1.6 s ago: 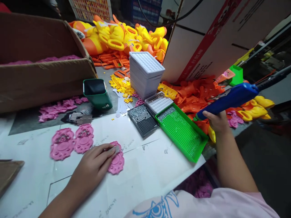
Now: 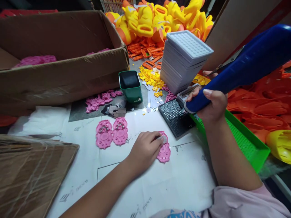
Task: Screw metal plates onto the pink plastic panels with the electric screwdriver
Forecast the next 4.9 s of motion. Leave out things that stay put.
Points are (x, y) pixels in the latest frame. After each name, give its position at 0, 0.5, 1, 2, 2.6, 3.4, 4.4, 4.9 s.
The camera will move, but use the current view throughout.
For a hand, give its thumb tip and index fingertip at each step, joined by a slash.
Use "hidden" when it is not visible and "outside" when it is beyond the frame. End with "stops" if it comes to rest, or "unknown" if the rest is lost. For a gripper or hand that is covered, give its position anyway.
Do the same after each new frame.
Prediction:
blue electric screwdriver: (241, 70) (238, 70) (243, 71) (192, 104) (188, 108) (193, 104) (221, 85) (209, 98)
left hand: (160, 143)/(164, 142) (160, 143)/(164, 141) (159, 141)/(163, 139) (158, 140)/(160, 141) (158, 140)/(160, 139) (158, 140)/(161, 141) (159, 140)/(161, 138) (157, 140)/(160, 137)
right hand: (203, 91)/(206, 92) (204, 92)/(206, 93) (202, 93)/(204, 89) (179, 120)/(173, 94) (176, 127)/(170, 99) (184, 123)/(174, 94) (201, 92)/(205, 90) (211, 95)/(205, 75)

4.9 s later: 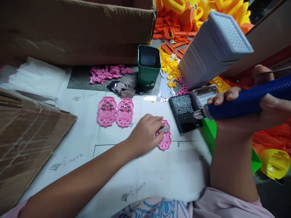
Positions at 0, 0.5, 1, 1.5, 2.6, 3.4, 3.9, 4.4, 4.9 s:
blue electric screwdriver: (250, 101) (219, 110) (218, 109) (221, 109) (211, 116) (195, 121) (199, 129) (245, 104) (273, 89)
pink plastic panel: (164, 136) (164, 135) (164, 135) (164, 136) (160, 142) (164, 143) (164, 143) (164, 133) (171, 136)
left hand: (162, 131)/(165, 128) (163, 131)/(165, 125) (163, 131)/(165, 125) (160, 132)/(166, 126) (157, 136)/(159, 132) (160, 136)/(163, 128) (159, 135)/(162, 127) (167, 139)/(169, 119) (165, 140)/(173, 129)
right hand: (256, 97)/(257, 71) (216, 128)/(209, 92) (212, 127)/(206, 92) (228, 128)/(214, 90) (220, 123)/(206, 96) (202, 136)/(199, 106) (201, 146)/(191, 113) (257, 107)/(256, 79) (240, 93)/(253, 77)

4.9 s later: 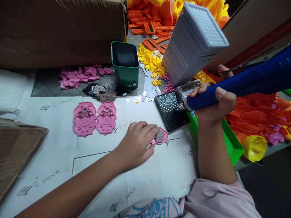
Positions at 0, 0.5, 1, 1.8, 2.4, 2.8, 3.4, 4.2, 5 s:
blue electric screwdriver: (243, 84) (241, 85) (245, 83) (245, 87) (202, 108) (197, 107) (189, 113) (238, 84) (236, 89)
left hand: (153, 141)/(160, 129) (157, 145)/(157, 127) (157, 143)/(156, 127) (157, 142)/(156, 127) (155, 139)/(153, 123) (156, 138)/(153, 125) (156, 139)/(154, 126) (155, 140)/(154, 129) (156, 140)/(155, 129)
right hand: (215, 90)/(226, 73) (214, 92)/(220, 73) (214, 92)/(218, 70) (220, 91)/(225, 73) (194, 123)/(188, 92) (191, 120)/(185, 91) (190, 130)/(180, 100) (218, 90)/(220, 74) (228, 91)/(229, 67)

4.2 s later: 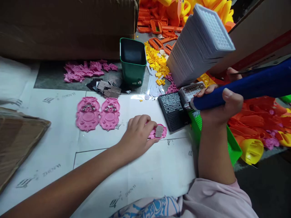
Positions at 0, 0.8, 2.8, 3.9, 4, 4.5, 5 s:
blue electric screwdriver: (243, 88) (241, 93) hidden (286, 154) (282, 147) (255, 129) (251, 129)
right hand: (224, 92)/(227, 77) (234, 94)/(236, 71) unknown

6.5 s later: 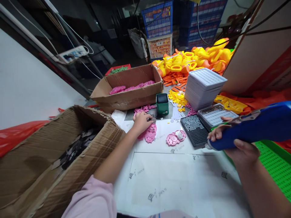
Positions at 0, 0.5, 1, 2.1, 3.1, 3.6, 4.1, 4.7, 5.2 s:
blue electric screwdriver: (251, 128) (254, 127) (246, 129) (234, 133) (245, 131) (241, 130) (240, 132) (238, 132) (236, 132)
pink plastic panel: (151, 133) (151, 133) (151, 133) (152, 140) (184, 167) stops
small metal plate: (150, 119) (155, 128) (148, 131) (153, 137) (186, 168) stops
left hand: (153, 122)/(152, 119) (154, 129)/(154, 128) (147, 128)/(149, 125) (154, 140)/(153, 139) (185, 176)/(183, 175) (185, 176)/(186, 169) (183, 172)/(186, 169) stops

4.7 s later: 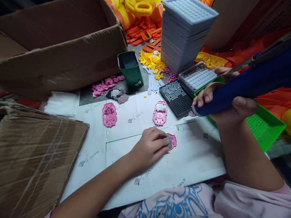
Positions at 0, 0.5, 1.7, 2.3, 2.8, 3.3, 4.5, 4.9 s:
blue electric screwdriver: (243, 85) (241, 87) (253, 28) (253, 25) (248, 31) (198, 64) (190, 87) (188, 82)
pink plastic panel: (168, 142) (168, 142) (170, 127) (168, 125) (165, 122) stops
small metal plate: (169, 142) (169, 142) (171, 127) (169, 124) (166, 122) stops
left hand: (169, 148)/(171, 145) (169, 148)/(170, 144) (171, 132)/(172, 132) (170, 130)/(171, 130) (167, 126)/(168, 127) stops
right hand: (235, 99)/(222, 70) (235, 98)/(220, 70) (213, 55)/(210, 55) (211, 58)/(210, 56) (223, 51)/(211, 33) (190, 91)/(177, 74) (181, 108)/(173, 97) (182, 106)/(167, 88)

